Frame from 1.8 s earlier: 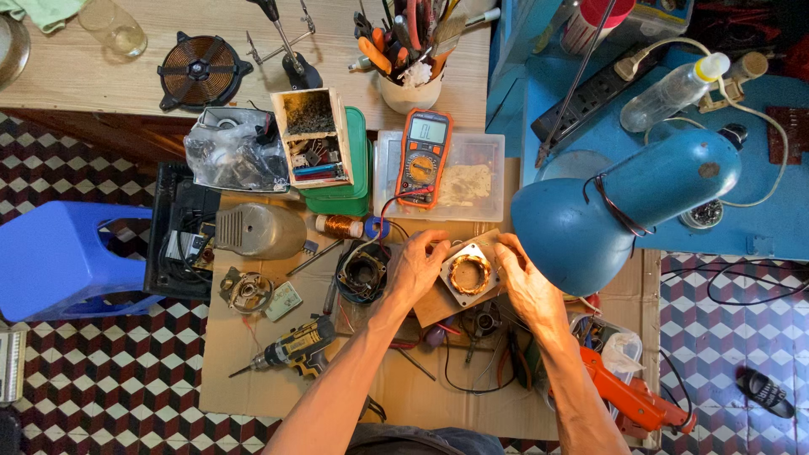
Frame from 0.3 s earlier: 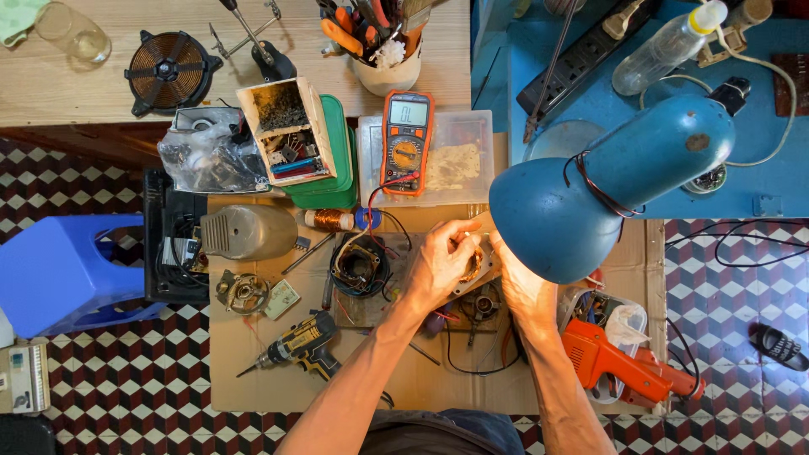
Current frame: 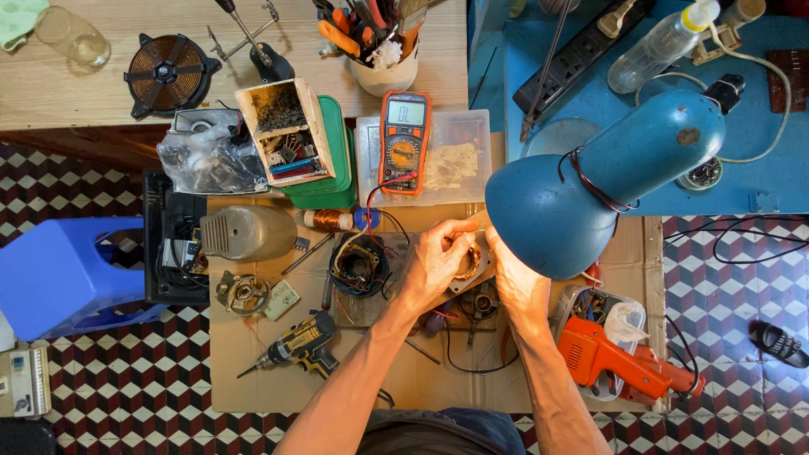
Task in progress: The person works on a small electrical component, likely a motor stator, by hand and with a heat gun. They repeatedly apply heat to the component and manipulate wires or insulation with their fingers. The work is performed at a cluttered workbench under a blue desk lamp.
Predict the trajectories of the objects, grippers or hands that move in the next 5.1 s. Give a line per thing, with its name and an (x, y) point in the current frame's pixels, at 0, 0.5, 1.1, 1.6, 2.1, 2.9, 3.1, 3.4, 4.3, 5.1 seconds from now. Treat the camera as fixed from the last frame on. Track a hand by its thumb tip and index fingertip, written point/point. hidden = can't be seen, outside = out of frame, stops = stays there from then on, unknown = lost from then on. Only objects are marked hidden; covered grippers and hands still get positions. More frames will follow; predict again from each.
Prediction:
right hand: (495, 230)/(499, 237) (493, 233)/(498, 237) (496, 230)/(501, 230) (485, 236)/(493, 233) (488, 236)/(490, 236) (490, 241)/(496, 238) (491, 240)/(499, 237) (489, 241)/(497, 234) (488, 239)/(491, 237) (479, 244)/(486, 241)

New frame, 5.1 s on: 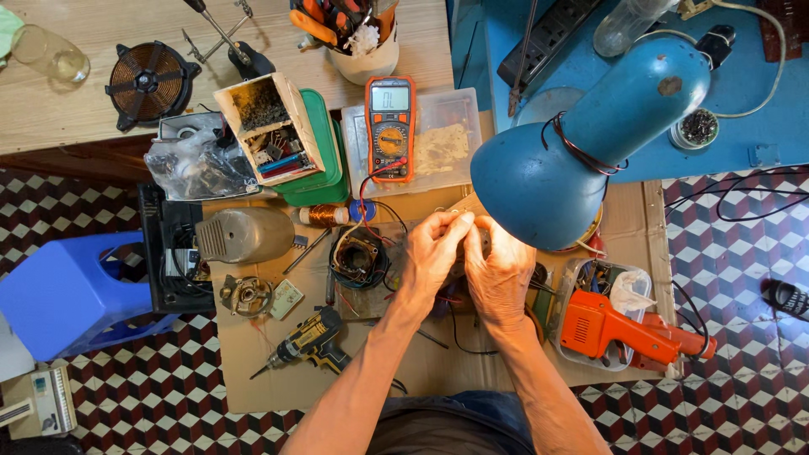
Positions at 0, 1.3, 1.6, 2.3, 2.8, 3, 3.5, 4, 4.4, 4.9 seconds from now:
orange soldering gun: (608, 325) (608, 325) (608, 325) (608, 325) (608, 325) (608, 325) (608, 325) (635, 346) (632, 343) (687, 358)
square motor stator with copper windings: hidden (460, 246) (461, 246) hidden hidden hidden (466, 246) (478, 255) (481, 258) (484, 250)
left hand: (466, 219)/(468, 220) (435, 247)/(439, 247) (435, 250)/(441, 252) (480, 232)/(461, 228) (475, 236)/(461, 235) (473, 235)/(462, 235) (458, 231)/(459, 226) (471, 236)/(469, 229) (477, 247)/(471, 241) (477, 240)/(473, 233)
right hand: (470, 226)/(477, 223) (484, 201)/(494, 220) (482, 206)/(482, 215) (473, 201)/(481, 221) (474, 200)/(487, 224) (471, 201)/(480, 226) (549, 245)/(542, 246) (667, 351)/(672, 334) (633, 351)/(634, 314) (676, 364)/(691, 329)

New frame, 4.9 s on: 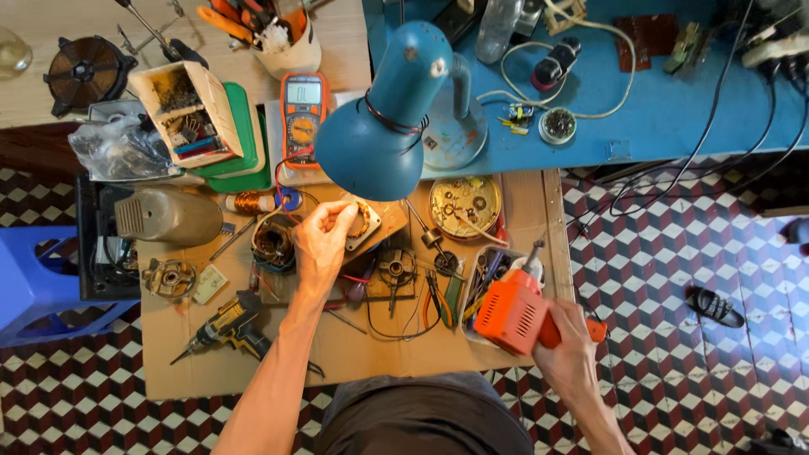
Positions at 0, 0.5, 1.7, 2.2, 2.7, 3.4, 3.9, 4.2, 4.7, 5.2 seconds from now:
orange soldering gun: (521, 316) (629, 211) (651, 165) (642, 160) (635, 155) (638, 144) (607, 167) (481, 240) (390, 218) (376, 215)
square motor stator with copper windings: (358, 222) (364, 220) (369, 218) (367, 216) (364, 218) (361, 219) (347, 210) stops
left hand: (349, 212)/(350, 208) (356, 206)/(357, 202) (360, 206)/(361, 200) (357, 202)/(359, 197) (353, 206)/(354, 199) (352, 206)/(353, 198) (345, 203)/(348, 199) stops
right hand: (529, 332)/(541, 301) (570, 217)/(574, 213) (600, 172)/(602, 173) (590, 171)/(591, 174) (586, 167)/(590, 170) (593, 160)/(592, 164) (578, 176)/(583, 173) (474, 252)/(480, 239) (401, 239)/(406, 236) (389, 236)/(395, 233)

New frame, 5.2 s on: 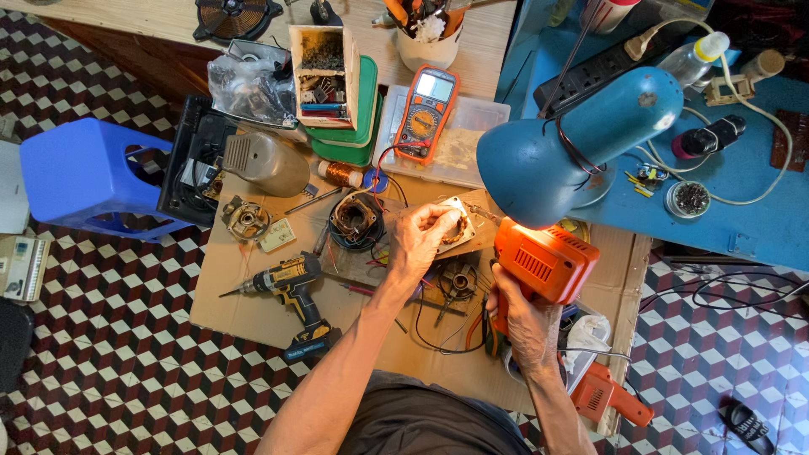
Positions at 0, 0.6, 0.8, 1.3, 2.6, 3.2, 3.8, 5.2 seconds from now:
left hand: (453, 215)/(455, 215) (451, 214)/(452, 212) (451, 213)/(453, 212) (451, 214)/(454, 212) (453, 209)/(450, 205) (456, 210)/(454, 204) (454, 202)/(449, 196) (450, 196)/(443, 196)

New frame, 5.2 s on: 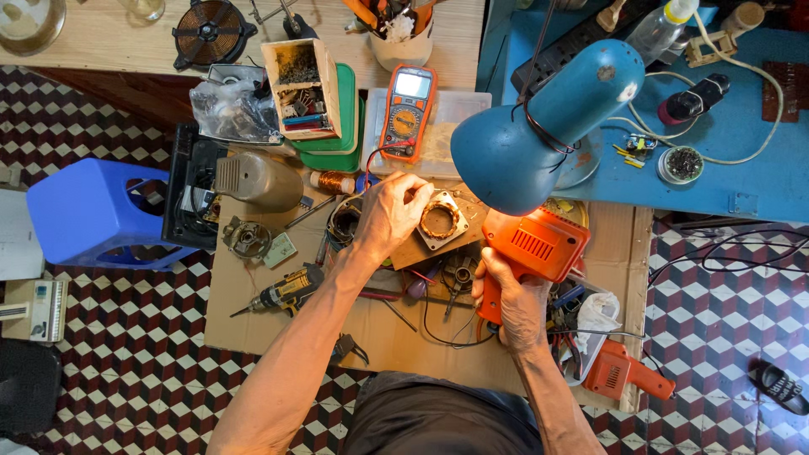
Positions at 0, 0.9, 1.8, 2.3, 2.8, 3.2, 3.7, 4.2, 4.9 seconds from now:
right hand: (487, 253)/(490, 246) (483, 249)/(481, 256) (488, 250)/(484, 262) (485, 246)/(481, 258) (481, 251)/(471, 255) (483, 252)/(473, 260) (483, 250)/(481, 257) stops

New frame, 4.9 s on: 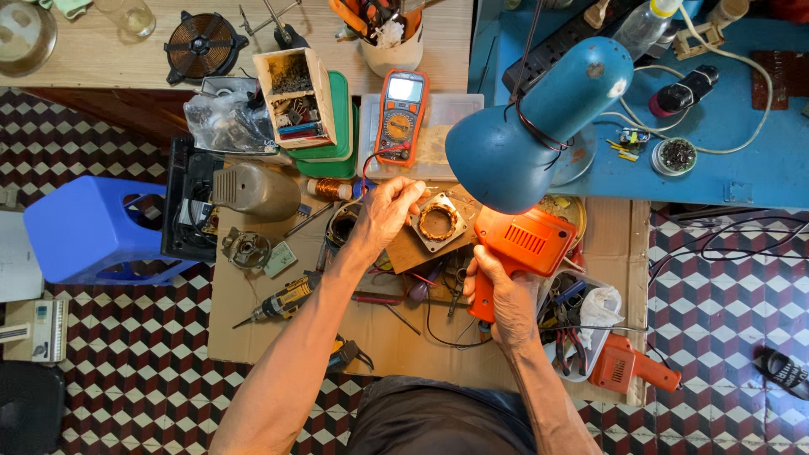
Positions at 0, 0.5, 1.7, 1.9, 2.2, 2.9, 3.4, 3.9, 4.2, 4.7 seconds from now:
left hand: (420, 185)/(423, 197) (426, 190)/(424, 186) (428, 191)/(427, 186) (428, 190)/(427, 185) (428, 189)/(427, 186) (430, 185)/(425, 181) (429, 185)/(426, 179) (429, 185)/(425, 177) (426, 181)/(424, 167) (427, 184)/(426, 168)

